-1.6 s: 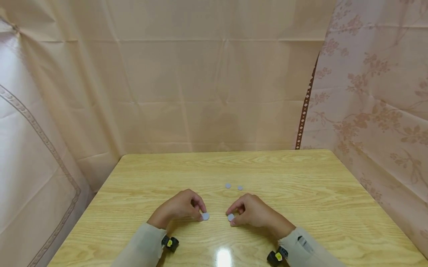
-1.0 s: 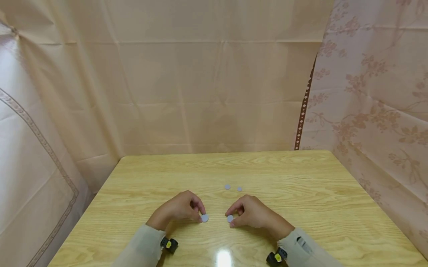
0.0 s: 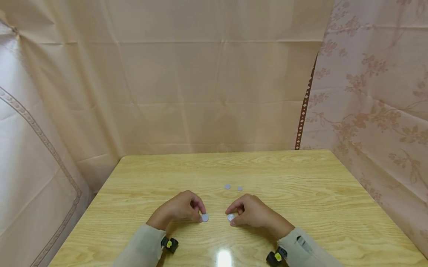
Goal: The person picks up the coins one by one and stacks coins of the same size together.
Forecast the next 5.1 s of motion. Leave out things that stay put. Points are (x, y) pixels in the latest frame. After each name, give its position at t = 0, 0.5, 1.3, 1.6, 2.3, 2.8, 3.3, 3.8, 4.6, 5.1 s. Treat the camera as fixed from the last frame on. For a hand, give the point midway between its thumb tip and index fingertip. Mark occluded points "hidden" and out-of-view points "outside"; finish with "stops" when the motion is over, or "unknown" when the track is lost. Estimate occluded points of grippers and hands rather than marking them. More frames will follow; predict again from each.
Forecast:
left hand: (203, 218) (203, 217) (206, 208) (213, 199) (225, 188) (229, 185) (230, 188) (230, 188) (230, 186) (227, 182)

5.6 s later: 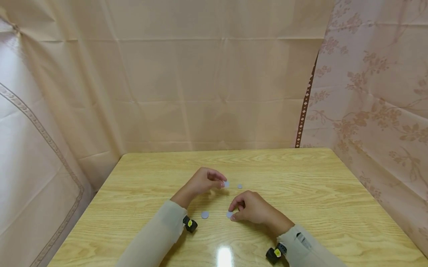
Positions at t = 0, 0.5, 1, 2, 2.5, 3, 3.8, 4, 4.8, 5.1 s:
medium silver coin: (227, 184) (228, 195) (227, 204) (229, 212) stops
left hand: (226, 183) (227, 194) (227, 202) (227, 210) stops

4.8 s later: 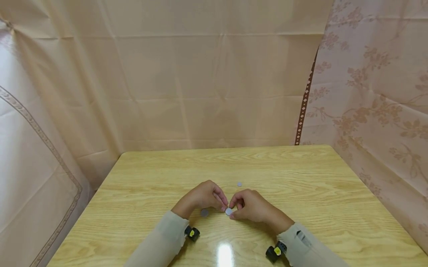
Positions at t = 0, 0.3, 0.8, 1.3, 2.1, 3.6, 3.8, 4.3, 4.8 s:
medium silver coin: (229, 211) (228, 212) (227, 212) (225, 213) (221, 215) (220, 214) (220, 214) (221, 214) hidden
left hand: (226, 208) (225, 207) (224, 214) (222, 214) (219, 215) stops
right hand: (231, 213) (231, 213) (231, 213) (228, 213) (224, 215) (256, 195) stops

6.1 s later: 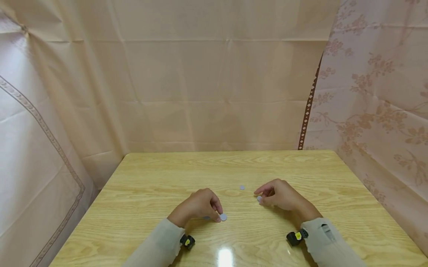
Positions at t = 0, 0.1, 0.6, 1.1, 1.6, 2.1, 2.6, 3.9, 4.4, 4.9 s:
small silver coin: (259, 199) (259, 198) (257, 197) (252, 201) (246, 207) (240, 212) (238, 215) stops
right hand: (258, 198) (258, 198) (256, 198) (252, 201) (245, 207) (240, 212) (236, 216) stops

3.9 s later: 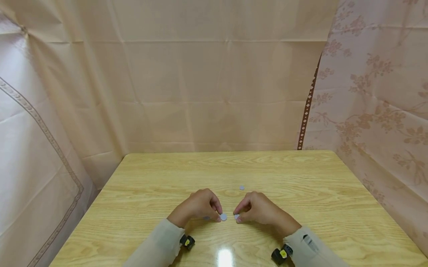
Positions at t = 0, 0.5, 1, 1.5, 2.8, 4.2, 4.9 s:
left hand: (221, 218) (221, 217) (221, 218) (221, 218) (221, 207) (241, 188) (243, 189)

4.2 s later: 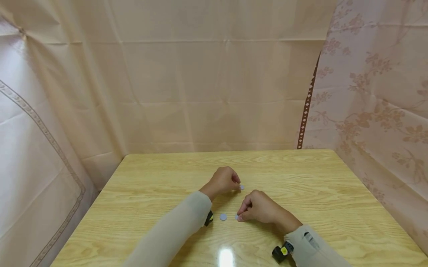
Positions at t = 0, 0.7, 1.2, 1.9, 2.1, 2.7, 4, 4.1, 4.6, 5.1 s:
small silver coin: (241, 188) (242, 188) (242, 188) (240, 179) (238, 174) (233, 183) (235, 213) stops
left hand: (241, 187) (243, 188) (242, 189) (242, 178) (240, 175) (235, 183) (235, 214) stops

